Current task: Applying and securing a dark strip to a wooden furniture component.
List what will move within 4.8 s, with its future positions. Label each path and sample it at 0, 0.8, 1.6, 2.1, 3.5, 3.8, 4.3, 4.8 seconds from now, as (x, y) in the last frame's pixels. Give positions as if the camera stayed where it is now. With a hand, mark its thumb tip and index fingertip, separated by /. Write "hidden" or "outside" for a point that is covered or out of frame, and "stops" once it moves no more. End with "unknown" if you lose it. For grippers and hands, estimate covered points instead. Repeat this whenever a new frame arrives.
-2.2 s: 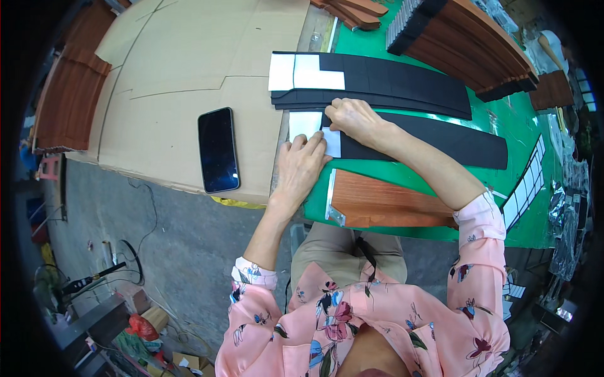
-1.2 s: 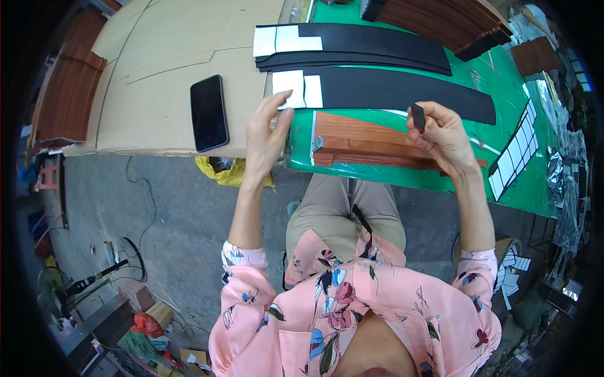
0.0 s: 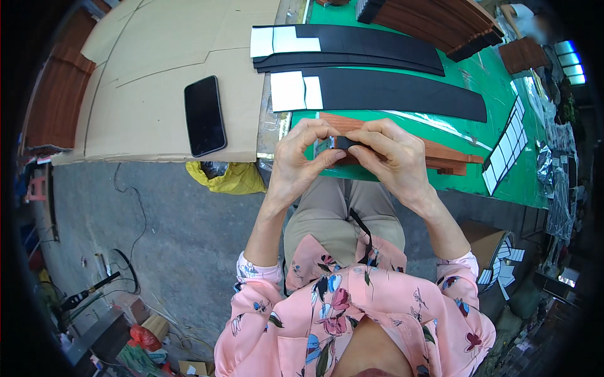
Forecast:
curved reddish wooden rail: (415, 148) (417, 148) (405, 145) (392, 150) (392, 150) (367, 146) (358, 151) (358, 150)
small black foam pad: hidden hidden hidden (328, 45) (490, 144) (476, 161) (467, 158) (467, 158)
left hand: (343, 157)/(336, 136) (341, 157)/(335, 136) (333, 151)/(339, 138) (315, 121)/(316, 101) (444, 159)/(452, 144) (460, 164)/(464, 151) (459, 163)/(460, 153) (458, 161)/(460, 154)
right hand: (355, 152)/(354, 136) (354, 150)/(352, 137) (363, 160)/(356, 145) (332, 53)/(328, 48) (492, 151)/(488, 141) (479, 166)/(482, 156) (472, 164)/(474, 155) (471, 164)/(474, 156)

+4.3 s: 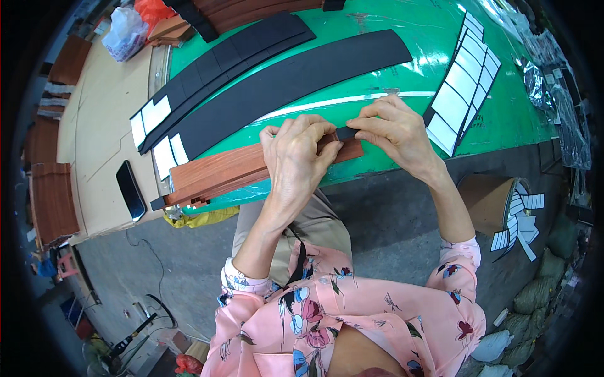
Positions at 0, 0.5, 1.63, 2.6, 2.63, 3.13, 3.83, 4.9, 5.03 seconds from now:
curved reddish wooden rail: (257, 165) (256, 164) (252, 159) (257, 159) (257, 159) (269, 149) (292, 141) (275, 151) (264, 122)
small black foam pad: (159, 203) (159, 203) (160, 205) (160, 205) (160, 204) (162, 201) (185, 186) (166, 201) (139, 188)
small black foam pad: (346, 133) (346, 134) (355, 129) (358, 129) (358, 129) (367, 128) (367, 127) (360, 134) (371, 115)
left hand: (336, 146)/(329, 133) (332, 144)/(329, 134) (336, 143)/(340, 131) (332, 147)/(350, 130) (331, 148)/(351, 130) (359, 142)/(352, 133) (161, 198)/(149, 190) (143, 201)/(165, 194) (116, 180)/(134, 163)
right hand: (361, 137)/(355, 124) (360, 138)/(355, 126) (369, 134)/(370, 119) (372, 135)/(370, 119) (372, 136)/(370, 120) (372, 125)/(367, 117) (373, 115)/(363, 108) (387, 120)/(377, 120) (405, 100)/(394, 97)

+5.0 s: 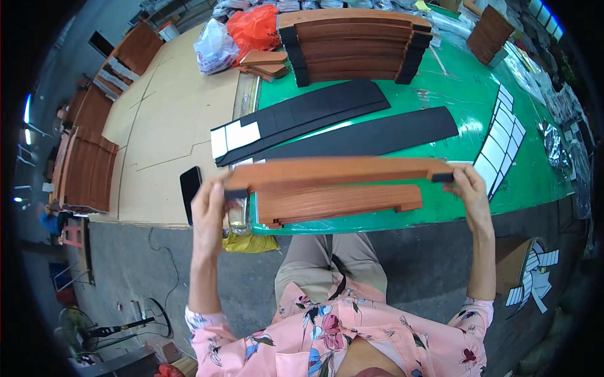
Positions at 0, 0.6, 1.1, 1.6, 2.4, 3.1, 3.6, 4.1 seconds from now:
curved reddish wooden rail: (340, 171) (355, 11) (358, 16) hidden hidden hidden hidden hidden
small black foam pad: (236, 194) (278, 30) (286, 33) hidden hidden hidden hidden hidden
small black foam pad: (442, 177) (426, 28) (426, 30) hidden hidden hidden hidden hidden
left hand: (218, 178)/(234, 171) (273, 23)/(277, 17) (281, 25)/(285, 24) (226, 93)/(226, 80) (262, 227)/(252, 208) (260, 211)/(255, 196) (258, 172)/(257, 161) (266, 168)/(266, 161)
right hand: (456, 169)/(448, 167) (440, 27)/(441, 24) (435, 27)/(438, 26) unknown

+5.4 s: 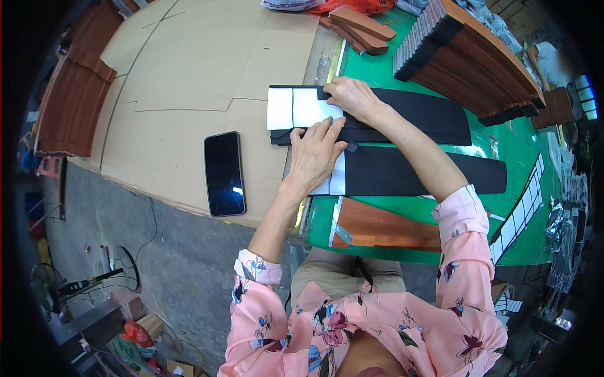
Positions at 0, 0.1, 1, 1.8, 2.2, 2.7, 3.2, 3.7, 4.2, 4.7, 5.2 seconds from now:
curved reddish wooden rail: (396, 229) (396, 229) (396, 229) (402, 217) (400, 222) (400, 223) (402, 224) (406, 226) (414, 227) (427, 238) (427, 238)
small black foam pad: (351, 147) (349, 143) (262, 121) (453, 286) hidden hidden hidden hidden hidden (471, 268) (434, 284)
small black foam pad: (323, 93) (323, 94) (424, 122) (498, 250) (482, 242) (477, 239) (476, 239) (475, 238) (477, 236) (485, 243) (485, 243)
left hand: (343, 142)/(341, 117) (341, 141)/(340, 117) (271, 127)/(284, 112) (448, 280)/(462, 264) (457, 271)/(461, 255) (457, 269)/(453, 258) (456, 269)/(452, 258) (454, 268)/(453, 258) (454, 265)/(456, 256) (471, 269)/(467, 256) (426, 280)/(430, 270)
right hand: (331, 101)/(330, 92) (331, 101)/(332, 94) (430, 117)/(416, 117) (500, 255)/(495, 243) (481, 246)/(488, 237) (476, 244)/(483, 236) (476, 244)/(483, 236) (475, 244)/(482, 236) (479, 245)/(483, 237) (479, 274)/(479, 262) (436, 290)/(437, 281)

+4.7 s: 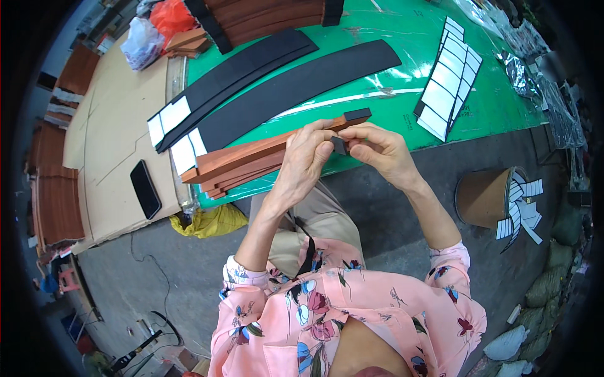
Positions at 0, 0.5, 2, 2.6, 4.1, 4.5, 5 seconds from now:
curved reddish wooden rail: (269, 148) (269, 148) (271, 143) (278, 142) (259, 10) outside outside
small black foam pad: (339, 145) (286, 184) (200, 172) (200, 172) (150, 66) outside outside
small black foam pad: (358, 114) (358, 114) (336, 116) (338, 115) (383, 13) outside outside
left hand: (333, 145)/(334, 138) (259, 181)/(252, 169) (206, 181)/(198, 170) (205, 180)/(198, 169) (136, 69)/(143, 61) outside outside
right hand: (353, 145)/(344, 132) (295, 189)/(286, 179) (206, 175)/(196, 166) (207, 175)/(197, 165) (394, 5)/outside outside outside

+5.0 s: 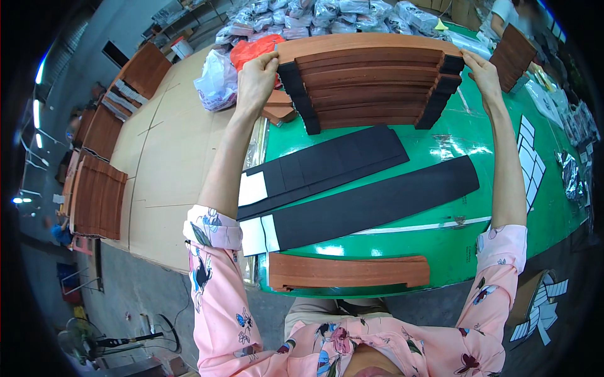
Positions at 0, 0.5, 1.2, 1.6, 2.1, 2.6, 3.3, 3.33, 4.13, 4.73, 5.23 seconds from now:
curved reddish wooden rail: (349, 271) (349, 271) (349, 271) (342, 270) (337, 273) (327, 272) stops
small black foam pad: hidden hidden hidden hidden hidden (243, 179) (249, 171) (250, 172) (260, 156) (289, 213) (294, 206)
long black pre-cut foam sheet: (316, 164) (316, 164) (316, 164) (316, 164) (316, 164) (316, 164) (316, 164) (316, 164) (309, 169) (296, 174) (296, 174)
left hand: (271, 60)/(271, 54) (270, 64)/(267, 56) (256, 285)/(257, 274) (267, 288)/(259, 272) (258, 281)/(252, 266) (246, 229)/(245, 220) (271, 225)/(271, 220) (274, 229)/(273, 223) (287, 243)/(282, 225) (281, 229)/(281, 217) (292, 228)/(296, 214)
right hand: (461, 53)/(458, 49) (461, 59)/(459, 54) (429, 266)/(429, 252) (418, 279)/(427, 255) (427, 263)/(425, 246) (414, 230)/(412, 226) (261, 171)/(258, 167) (262, 172)/(259, 167) (266, 150)/(269, 148) (298, 207)/(296, 214) (303, 200)/(300, 207)

